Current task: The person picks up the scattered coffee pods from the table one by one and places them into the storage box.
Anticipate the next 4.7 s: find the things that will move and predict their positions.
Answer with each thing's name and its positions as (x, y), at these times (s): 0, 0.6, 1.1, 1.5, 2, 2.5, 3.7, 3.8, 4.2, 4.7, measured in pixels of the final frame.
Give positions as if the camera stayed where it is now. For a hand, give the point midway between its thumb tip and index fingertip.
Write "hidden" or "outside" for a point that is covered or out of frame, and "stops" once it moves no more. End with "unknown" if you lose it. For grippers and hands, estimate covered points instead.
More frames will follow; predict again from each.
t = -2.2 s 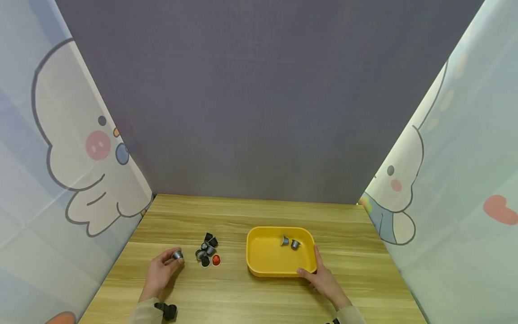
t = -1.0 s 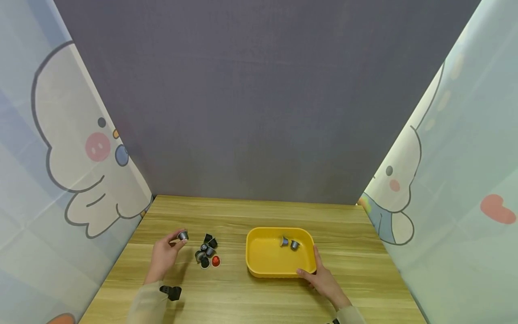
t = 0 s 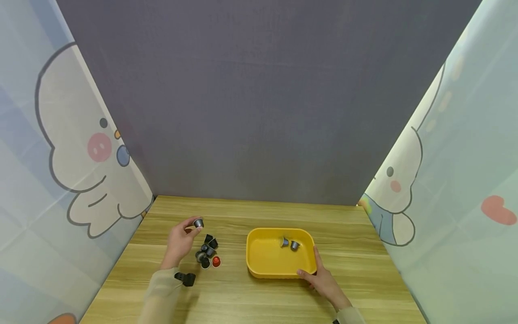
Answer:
silver coffee pod: (198, 223) (216, 215) (233, 211) (245, 214) (261, 218) (278, 220) (296, 235) stops
left hand: (197, 226) (216, 218) (233, 213) (247, 217) (264, 220) (282, 224) (302, 241) (303, 242) (302, 245) (299, 246)

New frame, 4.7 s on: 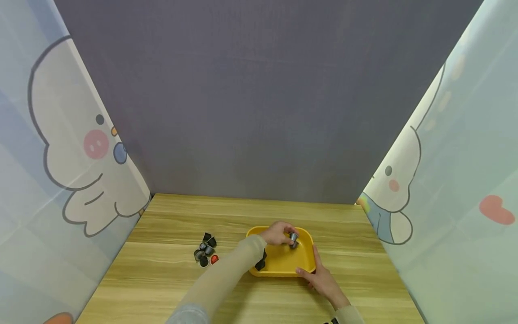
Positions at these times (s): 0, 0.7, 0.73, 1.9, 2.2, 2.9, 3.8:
silver coffee pod: (294, 238) (292, 240) (292, 240) (298, 264) stops
left hand: (298, 245) (296, 248) (296, 248) (296, 238) (296, 237) (288, 233) (254, 229)

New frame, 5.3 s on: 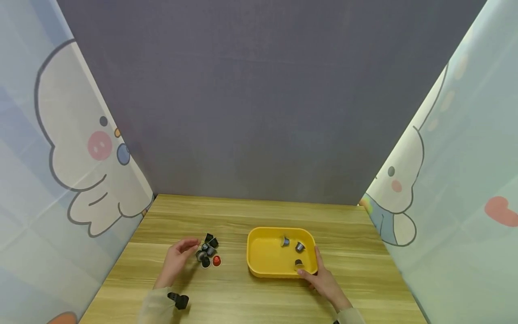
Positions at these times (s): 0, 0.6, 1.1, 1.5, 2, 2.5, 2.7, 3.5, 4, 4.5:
dark coffee pod with silver lid: (200, 256) (200, 256) (201, 256) (201, 256) (201, 256) (199, 255) (196, 253) (201, 241) (211, 240) (220, 236)
left hand: (193, 248) (193, 257) (196, 260) (198, 260) (197, 260) (194, 259) (192, 257) (197, 243) (207, 242) (216, 239)

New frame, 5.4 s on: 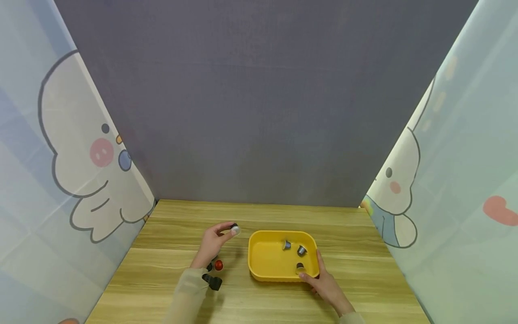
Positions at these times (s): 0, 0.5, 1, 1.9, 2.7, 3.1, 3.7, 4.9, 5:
dark coffee pod with silver lid: (235, 229) (243, 225) (252, 220) (275, 219) (293, 233) (296, 236) (296, 239) (291, 253) (291, 253)
left hand: (233, 232) (241, 227) (251, 222) (277, 222) (297, 237) (299, 240) (299, 243) stops

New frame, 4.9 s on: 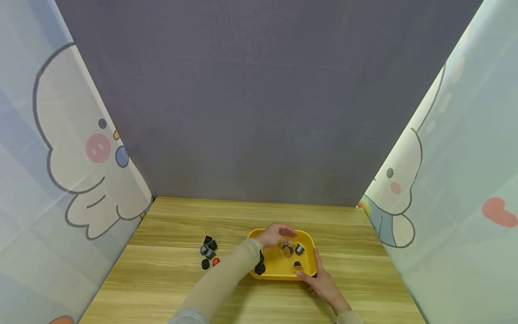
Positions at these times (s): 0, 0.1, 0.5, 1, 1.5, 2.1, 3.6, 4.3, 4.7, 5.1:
left hand: (296, 244) (296, 244) (296, 242) (293, 238) (289, 237) (261, 232) (210, 259) stops

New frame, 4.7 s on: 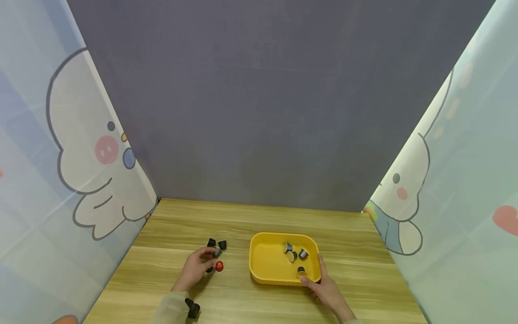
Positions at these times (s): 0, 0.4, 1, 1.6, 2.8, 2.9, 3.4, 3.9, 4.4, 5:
black coffee pod: (210, 269) (210, 269) (210, 267) (211, 265) (212, 258) (212, 257) (213, 250) (219, 241) (231, 235) (252, 233)
left hand: (213, 262) (213, 261) (214, 271) (213, 273) (213, 265) (213, 263) (214, 255) (221, 245) (234, 240) (256, 237)

